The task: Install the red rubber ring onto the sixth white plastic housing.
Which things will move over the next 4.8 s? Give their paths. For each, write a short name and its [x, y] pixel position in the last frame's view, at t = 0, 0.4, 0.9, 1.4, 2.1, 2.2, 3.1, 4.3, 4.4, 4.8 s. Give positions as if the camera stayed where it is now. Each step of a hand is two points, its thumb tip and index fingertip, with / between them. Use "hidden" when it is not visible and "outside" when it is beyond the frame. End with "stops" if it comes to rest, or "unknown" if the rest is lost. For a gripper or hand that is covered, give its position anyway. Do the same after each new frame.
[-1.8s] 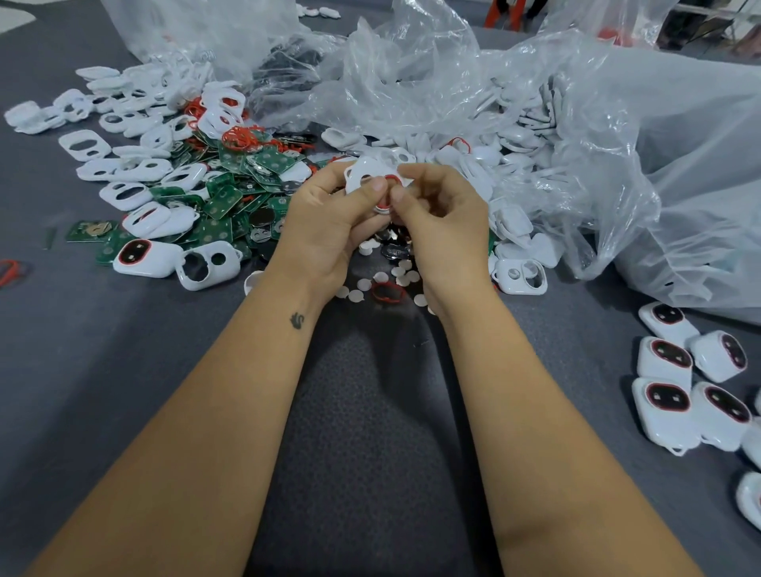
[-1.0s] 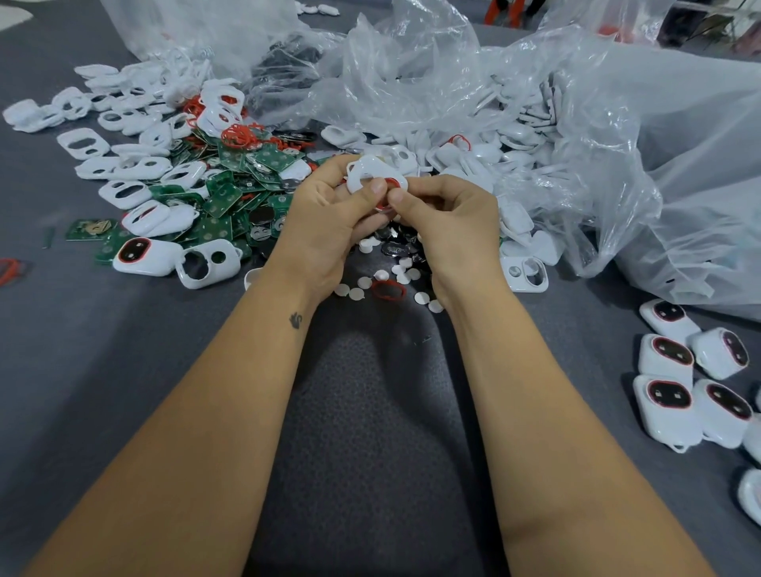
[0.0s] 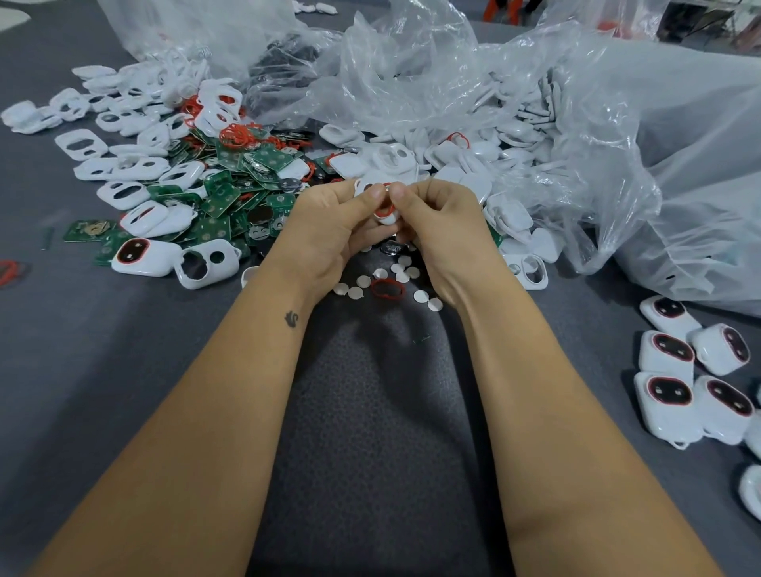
white plastic housing: [377, 194] [371, 189] [373, 185] [375, 181] [359, 177] [362, 176] [373, 183] [360, 178] [364, 184] [364, 200]
red rubber ring: [385, 203] [383, 193] [395, 185] [397, 178] [379, 187] [384, 188] [390, 191] [372, 184] [375, 187] [369, 214]
left hand: [381, 191]/[396, 195] [378, 186]/[385, 186] [390, 192]/[367, 198] [391, 190]/[377, 195] [374, 184]/[373, 179] [373, 183]/[374, 186] [372, 179]/[384, 193] [366, 180]/[378, 188] [369, 181]/[380, 190] [368, 203]/[375, 206]
right hand: [391, 188]/[386, 213] [401, 182]/[391, 192] [399, 184]/[399, 193] [402, 178]/[403, 190] [383, 206]/[379, 174] [382, 206]/[386, 176] [385, 204]/[391, 185] [381, 194]/[379, 167] [403, 188]/[393, 159] [381, 214]/[373, 207]

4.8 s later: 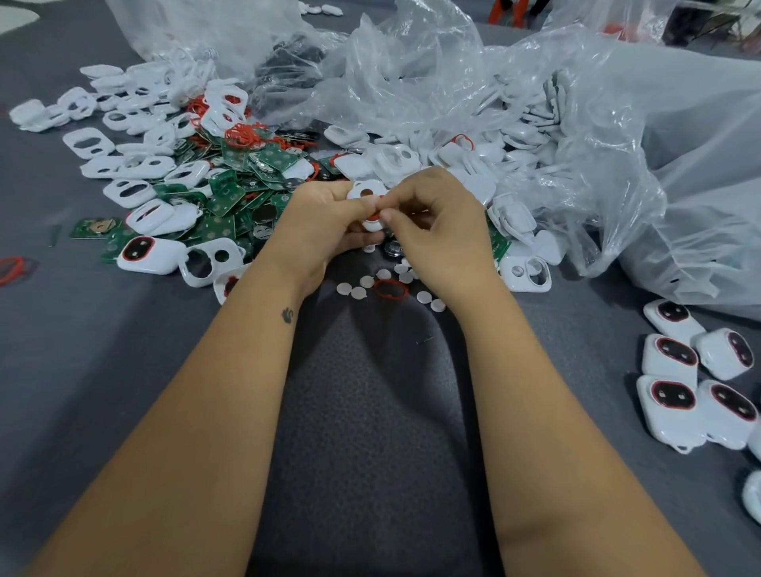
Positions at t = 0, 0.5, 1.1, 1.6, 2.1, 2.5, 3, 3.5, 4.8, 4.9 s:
white plastic housing: [369, 201] [368, 208] [358, 207] [360, 192] [389, 177] [394, 169] [396, 175] [402, 170] [404, 185] [399, 186]
red rubber ring: [373, 215] [371, 220] [365, 215] [367, 199] [389, 191] [395, 184] [394, 194] [406, 186] [404, 183] [403, 190]
left hand: [372, 204]/[380, 207] [373, 208]/[382, 214] [363, 207]/[376, 214] [366, 192]/[379, 187] [381, 197]/[385, 175] [386, 195]/[386, 161] [383, 183]/[392, 184] [389, 178]/[407, 181] [382, 175]/[401, 182] [384, 179]/[394, 178]
right hand: [385, 215]/[377, 208] [386, 218]/[379, 218] [374, 230]/[375, 227] [400, 204]/[388, 173] [397, 193]/[394, 193] [396, 192]/[398, 174] [400, 181]/[403, 194] [423, 179]/[409, 179] [415, 166]/[396, 181] [405, 182]/[398, 187]

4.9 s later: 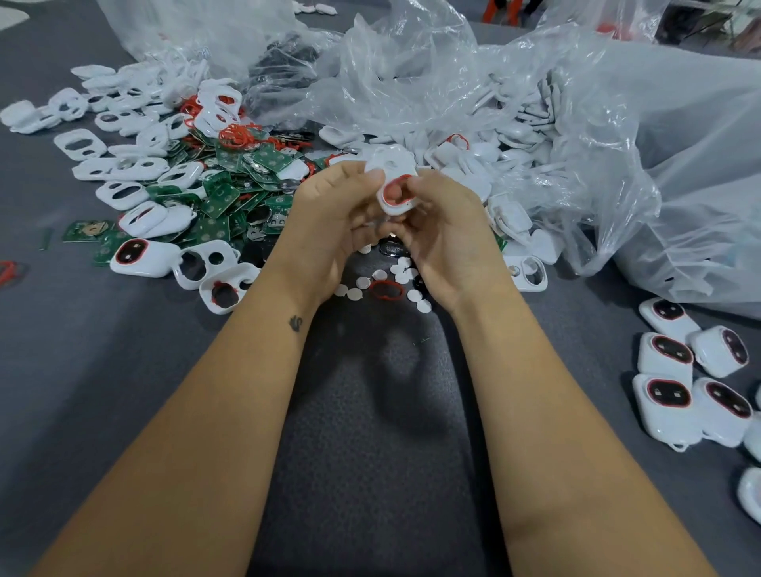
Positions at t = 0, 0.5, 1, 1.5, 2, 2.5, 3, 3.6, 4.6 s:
white plastic housing: [394, 186] [385, 177] [385, 181] [391, 187] [377, 181] [374, 184] [369, 188] [384, 183] [380, 196]
left hand: [379, 179]/[389, 178] [389, 201]/[371, 193] [376, 187]/[387, 171] [371, 184]/[375, 177] [375, 190]/[367, 188] [377, 185]/[367, 200] [369, 186]/[365, 205] [384, 180]/[372, 201] [381, 202]/[378, 199]
right hand: [400, 182]/[393, 187] [403, 193]/[396, 182] [396, 190]/[401, 173] [387, 193]/[390, 190] [390, 188]/[401, 180] [382, 192]/[383, 211] [384, 195]/[386, 214] [404, 184]/[395, 204] [412, 188]/[400, 176]

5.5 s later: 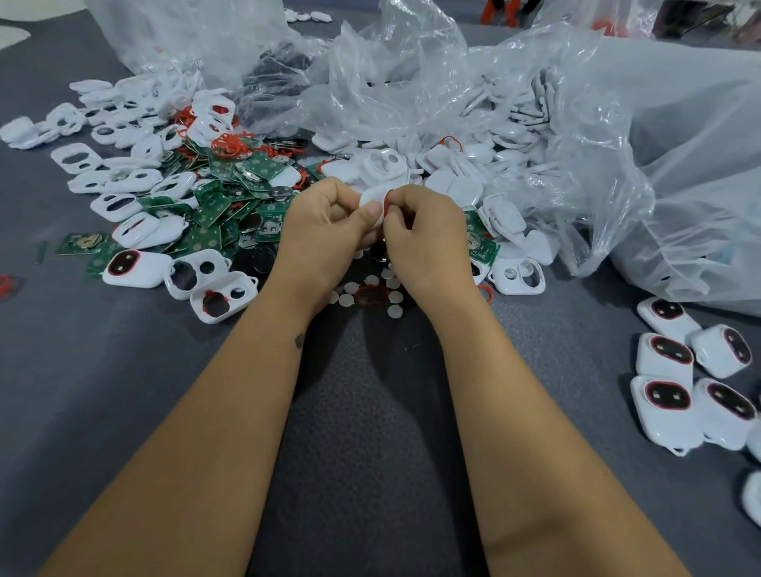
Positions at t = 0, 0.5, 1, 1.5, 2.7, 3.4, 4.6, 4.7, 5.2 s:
white plastic housing: [375, 199] [374, 202] [367, 198] [359, 198] [366, 190] [335, 180] [359, 208] [358, 210] [347, 185]
red rubber ring: [388, 200] [387, 202] [381, 199] [375, 198] [382, 183] [443, 144] [375, 191] [374, 189] [396, 173]
left hand: [373, 207]/[368, 216] [376, 211]/[369, 220] [367, 202]/[354, 213] [363, 200]/[349, 211] [377, 190]/[355, 208] [335, 179]/[317, 189] [364, 191]/[377, 196] [361, 186]/[378, 194] [341, 195]/[327, 152]
right hand: [395, 210]/[381, 221] [388, 214]/[381, 224] [381, 207]/[381, 221] [380, 212]/[377, 208] [390, 186]/[387, 209] [447, 153]/[446, 166] [369, 208]/[376, 171] [371, 202]/[376, 169] [390, 200]/[390, 158]

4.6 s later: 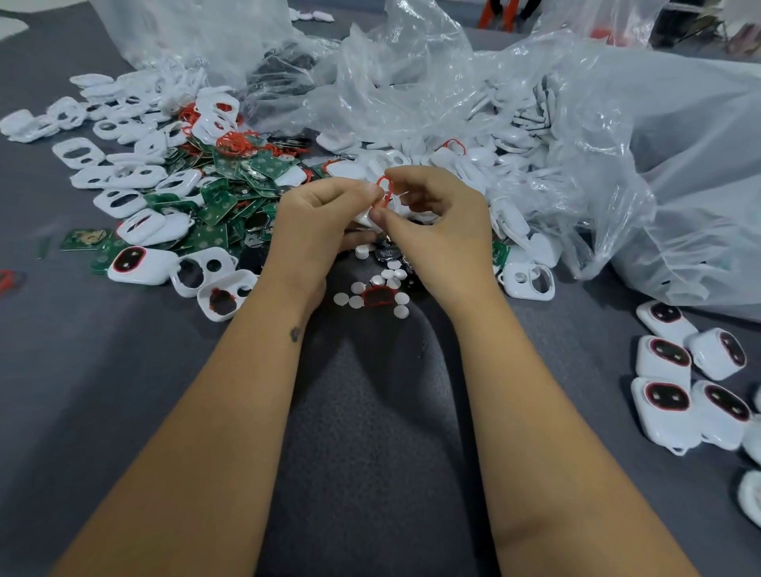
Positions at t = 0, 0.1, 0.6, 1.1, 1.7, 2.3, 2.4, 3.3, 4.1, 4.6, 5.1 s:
white plastic housing: [367, 209] [366, 212] [354, 186] [361, 184] [371, 189] [369, 188] [365, 189] [352, 193] [359, 202] [351, 197] [350, 195]
red rubber ring: [383, 193] [383, 190] [405, 175] [396, 187] [386, 199] [385, 198] [384, 198] [371, 194] [370, 200] [369, 204] [401, 192]
left hand: [372, 193]/[385, 198] [370, 188]/[386, 195] [348, 195]/[335, 153] [358, 191]/[365, 172] [365, 195]/[377, 187] [382, 197]/[378, 181] [380, 201]/[376, 184] [366, 199]/[355, 189] [371, 199]/[365, 203] [364, 200]/[355, 188] [347, 187]/[343, 183]
right hand: [377, 209]/[385, 173] [379, 204]/[385, 171] [399, 201]/[399, 160] [391, 210]/[395, 170] [384, 205]/[389, 183] [379, 211]/[383, 187] [380, 211]/[378, 188] [375, 197]/[383, 227] [372, 202]/[380, 223] [376, 213]/[367, 196] [393, 208]/[402, 174]

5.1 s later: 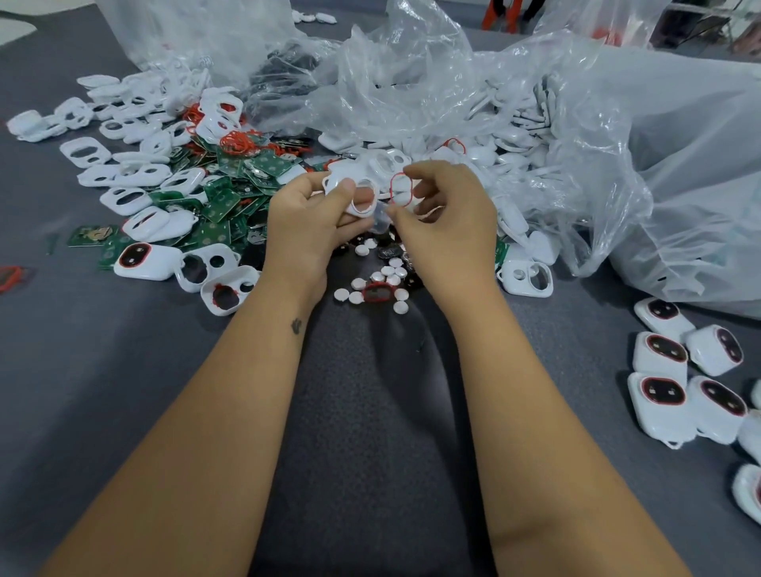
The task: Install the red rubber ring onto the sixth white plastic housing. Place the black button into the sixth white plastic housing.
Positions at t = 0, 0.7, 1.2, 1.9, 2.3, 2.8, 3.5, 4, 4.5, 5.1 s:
white plastic housing: [351, 193] [370, 199] [367, 198] [357, 199] [352, 198] [365, 205] [388, 185] [387, 177] [370, 175] [339, 190]
red rubber ring: [401, 189] [383, 206] [385, 210] [376, 210] [369, 203] [376, 212] [389, 199] [387, 192] [376, 193] [340, 199]
left hand: [347, 185]/[343, 181] [360, 190]/[367, 189] [379, 206]/[378, 193] [371, 208]/[363, 196] [368, 198]/[354, 190] [374, 207]/[368, 196] [382, 213]/[384, 186] [378, 194]/[381, 181] [363, 180]/[376, 186] [326, 183]/[337, 164]
right hand: [392, 205]/[401, 172] [368, 222]/[386, 195] [366, 231]/[391, 221] [361, 223]/[386, 227] [378, 205]/[375, 191] [379, 217]/[378, 210] [397, 197]/[390, 197] [396, 189]/[390, 182] [382, 185]/[381, 188] [399, 274]/[412, 267]

